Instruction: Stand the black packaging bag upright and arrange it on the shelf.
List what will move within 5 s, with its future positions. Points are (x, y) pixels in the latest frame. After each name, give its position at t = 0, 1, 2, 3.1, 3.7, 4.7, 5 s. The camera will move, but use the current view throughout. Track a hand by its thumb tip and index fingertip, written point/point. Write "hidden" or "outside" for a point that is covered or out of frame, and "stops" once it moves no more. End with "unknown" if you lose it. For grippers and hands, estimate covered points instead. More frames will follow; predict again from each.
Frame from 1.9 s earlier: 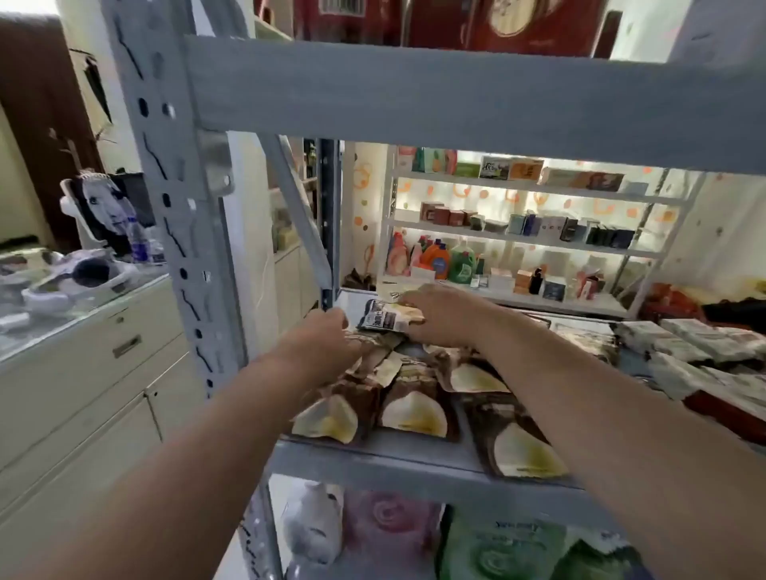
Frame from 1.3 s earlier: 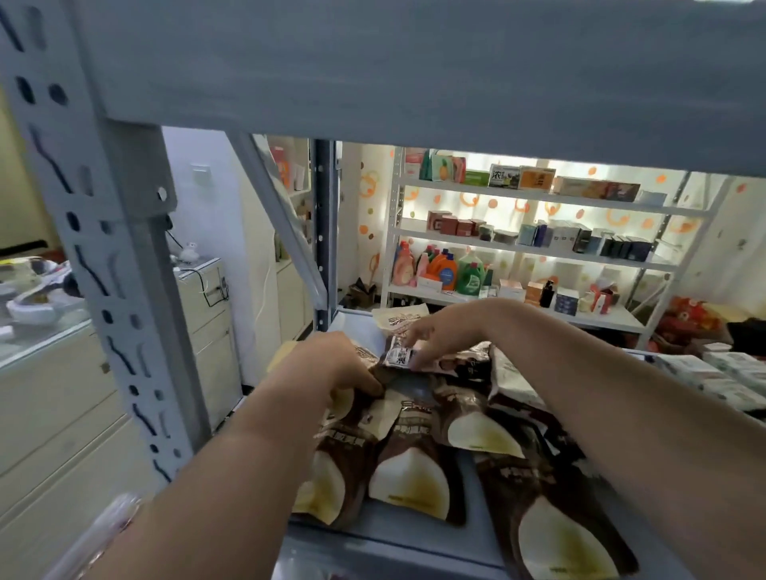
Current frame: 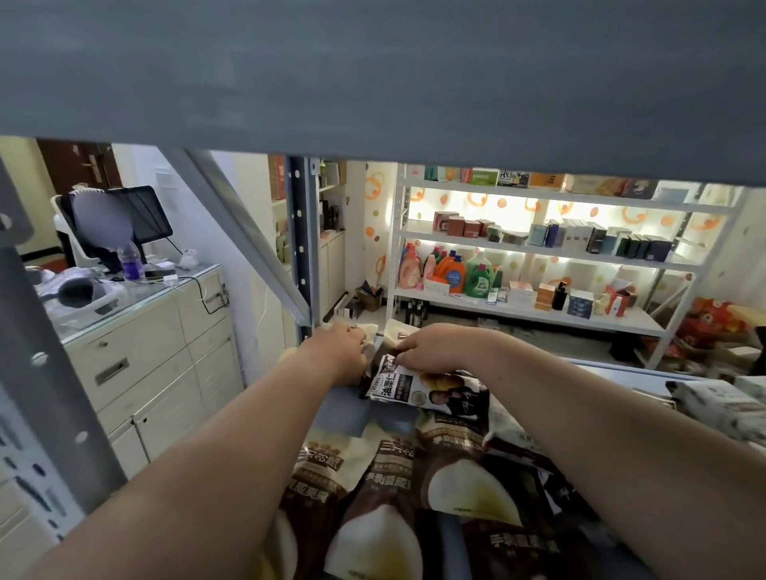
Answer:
black chestnut pouch: (425, 390) (399, 390) (399, 390) (399, 390) (471, 399) (505, 317) (501, 318)
black chestnut pouch: hidden (507, 377) (507, 377) (507, 377) (507, 368) (563, 327) (560, 325)
brown and cream snack pouch: (399, 335) (399, 335) (402, 358) (412, 357) (425, 359) stops
brown and cream snack pouch: (305, 502) (327, 438) (281, 429) hidden hidden hidden hidden
brown and cream snack pouch: (381, 514) (386, 514) (377, 498) (377, 470) stops
left hand: (367, 346)/(359, 334) (314, 452)/(313, 424) (361, 500)/(370, 428) (434, 382)/(393, 370) (446, 391)/(411, 371) (494, 304)/(502, 285) (487, 307)/(487, 279)
right hand: (396, 353)/(398, 354) (363, 490)/(365, 430) (418, 420)/(418, 370) (538, 360)/(544, 365) (528, 379)/(531, 355) (587, 354)/(566, 338) (581, 357)/(577, 342)

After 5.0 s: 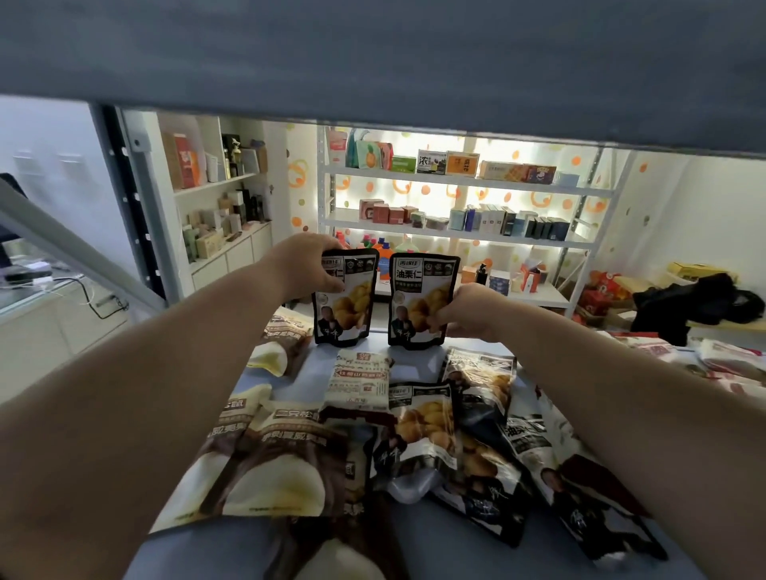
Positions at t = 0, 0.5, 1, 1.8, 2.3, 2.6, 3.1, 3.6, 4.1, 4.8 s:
black chestnut pouch: (416, 437) (416, 437) (416, 437) (405, 445) (425, 417) (421, 332) (310, 305) (315, 327) (333, 326) (330, 320)
black chestnut pouch: (479, 383) (479, 383) (480, 385) (481, 389) (484, 383) (493, 363) (454, 324) (444, 333) (449, 334) (447, 339)
white snack bag with dark red ends: (358, 385) (358, 385) (364, 400) (361, 393) (360, 388) (360, 388) (360, 388) (360, 388) (360, 388) (384, 377)
left hand: (342, 287)/(344, 259) (329, 317)/(315, 275) (372, 409)/(379, 373) (474, 446)/(435, 381) (474, 362)/(462, 342) (438, 280)/(421, 275) (321, 251)/(329, 241) (324, 276)/(338, 269) (341, 280)/(356, 269) (392, 409)/(377, 357)
right hand: (432, 329)/(431, 315) (430, 348)/(459, 331) (407, 408)/(440, 394) (472, 385)/(482, 367) (483, 373)/(488, 345) (488, 337)/(475, 318) (445, 304)/(437, 290) (440, 304)/(431, 297) (444, 301)/(433, 293) (442, 326)/(431, 257)

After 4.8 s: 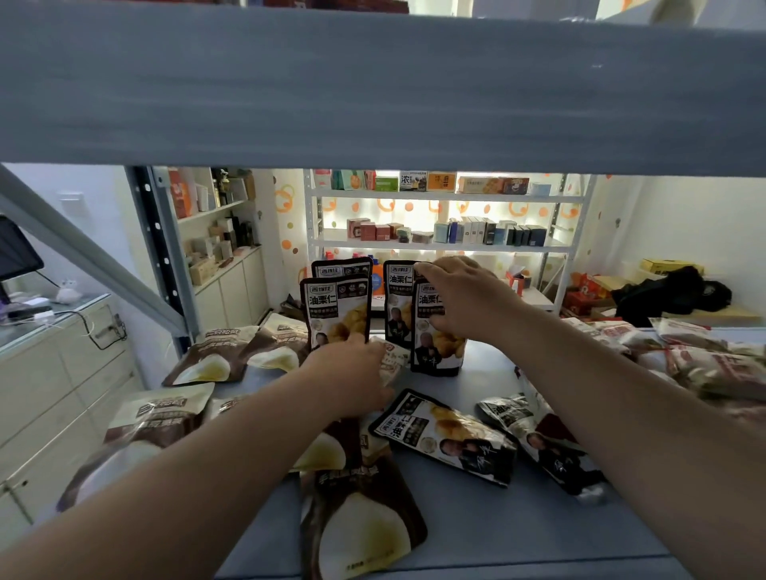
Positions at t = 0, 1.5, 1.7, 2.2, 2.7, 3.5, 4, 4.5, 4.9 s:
white snack bag with dark red ends: (387, 362) (496, 362) (560, 329) (506, 331) (512, 336) (505, 340) stops
brown and cream snack pouch: (236, 441) (236, 441) (236, 441) (236, 441) (236, 441) (236, 441) (236, 441) (227, 432) (201, 457)
brown and cream snack pouch: (323, 448) (323, 448) (323, 448) (323, 448) (323, 448) (323, 448) (323, 448) (323, 448) (318, 430)
brown and cream snack pouch: (361, 514) (361, 514) (361, 514) (361, 514) (361, 514) (361, 514) (361, 514) (350, 531) (357, 476)
left hand: (396, 390)/(379, 349) (496, 385)/(473, 362) (559, 350)/(531, 327) (512, 336)/(485, 320) (518, 348)/(509, 340) (505, 389)/(481, 351) (315, 473)/(314, 422) (282, 493)/(276, 415) (283, 491)/(306, 432)
right hand: (432, 317)/(419, 260) (467, 277)/(462, 274) (542, 281)/(522, 282) (556, 368)/(547, 348) (554, 361)/(535, 327) (558, 387)/(518, 353) (401, 536)/(375, 452) outside/(319, 497) (381, 509)/(348, 487)

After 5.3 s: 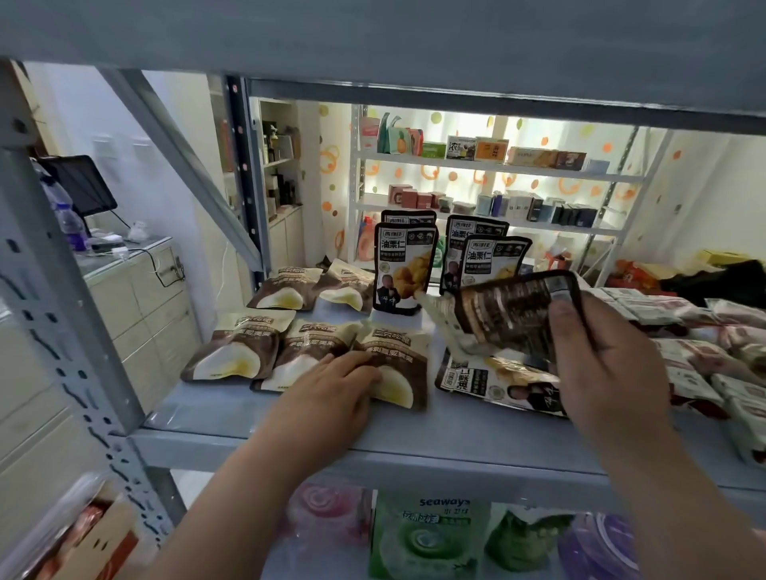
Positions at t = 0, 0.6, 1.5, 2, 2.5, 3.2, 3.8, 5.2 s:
black chestnut pouch: (409, 219) (409, 219) (409, 219) (409, 219) (409, 219) (438, 225) (448, 226) (428, 227)
black chestnut pouch: (470, 233) (470, 233) (470, 233) (512, 233) (505, 232) stops
black chestnut pouch: (403, 269) (403, 269) (403, 269) (403, 269) (403, 269) (433, 270) (452, 269) (450, 268)
black chestnut pouch: (491, 263) (491, 263) (491, 263) (508, 280) (520, 281) stops
brown and cream snack pouch: (303, 355) hidden hidden hidden hidden hidden hidden (321, 330)
brown and cream snack pouch: (393, 368) (393, 385) stops
brown and cream snack pouch: (509, 315) (390, 357) (391, 368) (391, 368) (391, 368) (391, 368) (391, 368) (390, 340)
left hand: (369, 388)/(383, 371) (358, 333)/(356, 343) (502, 224)/(490, 224) (510, 251)/(511, 246) (480, 212)/(474, 204) (429, 242)/(439, 234) (444, 231)/(444, 211) (366, 367)/(363, 340)
right hand: (557, 305)/(534, 324) (388, 371)/(377, 334) (490, 220)/(487, 209) (527, 229)/(520, 229) (505, 197)/(505, 197) (460, 215)/(457, 216) (466, 218)/(461, 216) (398, 360)/(375, 332)

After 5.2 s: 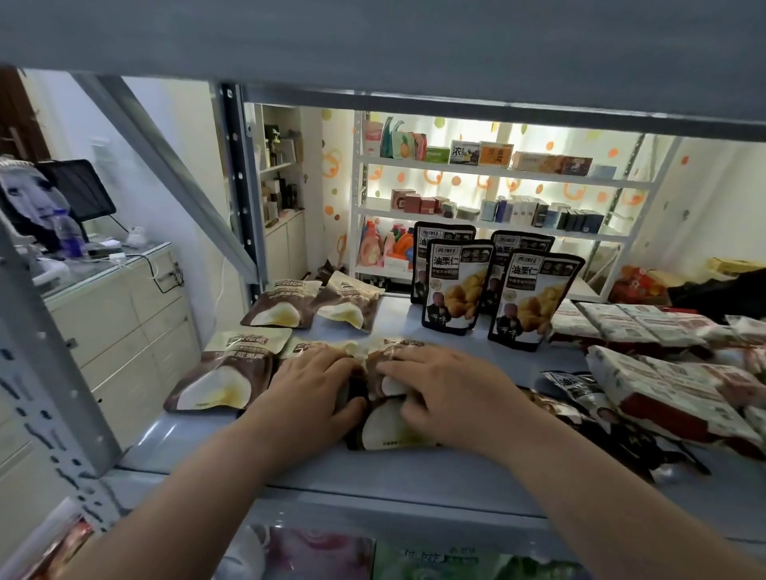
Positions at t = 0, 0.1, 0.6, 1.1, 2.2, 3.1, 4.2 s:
black chestnut pouch: (563, 421) (563, 421) (563, 421) (563, 421) (563, 421) (562, 419) (486, 371)
black chestnut pouch: (622, 425) (622, 425) (622, 425) (622, 425) (622, 425) (656, 445) (582, 464)
brown and cream snack pouch: (317, 355) (317, 353) (300, 383) stops
brown and cream snack pouch: (393, 365) (387, 353) (382, 311) (388, 312) (424, 325) stops
left hand: (366, 397)/(363, 365) (366, 399)/(363, 364) (334, 312)/(348, 290) (335, 325)/(339, 306) (456, 399)/(458, 367) (537, 411)/(541, 413) (458, 376)/(458, 343)
right hand: (401, 393)/(376, 359) (405, 363)/(379, 330) (371, 330)/(361, 316) (370, 332)/(373, 329) (596, 429)/(586, 393) (669, 458)/(646, 458) (549, 476)/(554, 398)

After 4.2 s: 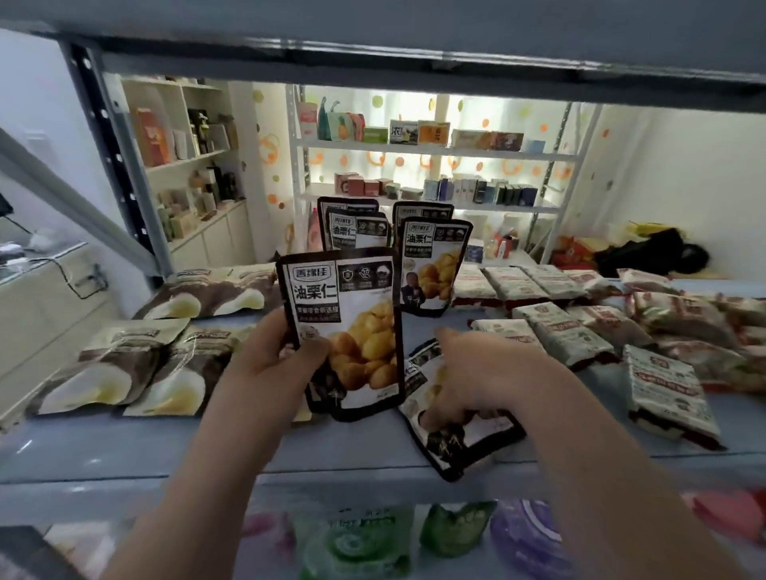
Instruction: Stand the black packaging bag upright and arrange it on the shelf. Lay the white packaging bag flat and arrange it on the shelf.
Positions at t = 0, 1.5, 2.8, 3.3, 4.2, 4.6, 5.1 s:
black chestnut pouch: (345, 332) (358, 303) (349, 307) (349, 307) (349, 307) hidden hidden
black chestnut pouch: (457, 413) (471, 312) (444, 295) (444, 295) (444, 295) (444, 295) hidden
white snack bag with dark red ends: (506, 335) (506, 335) (528, 340) (500, 341) (482, 331) stops
white snack bag with dark red ends: (565, 334) hidden (563, 329) (572, 333) (597, 328) (608, 326) (608, 326)
dried longan bag with red edges: (610, 325) (610, 325) (610, 325) (610, 325) (615, 333) (608, 326) (637, 268)
dried longan bag with red edges: (676, 317) (676, 317) (676, 317) (676, 317) (671, 295) (655, 263) (700, 300)
left hand: (320, 341)/(325, 309) (329, 306)/(345, 290) (556, 371)/(556, 314) (528, 374)/(531, 329) (624, 335)/(624, 302) (644, 331)/(630, 295) (674, 252)/(637, 239)
right hand: (424, 427)/(440, 356) (477, 306)/(469, 278) (582, 359)/(555, 320) (594, 350)/(564, 335) (677, 310)/(672, 279) (646, 259)/(654, 244) (687, 292)/(677, 284)

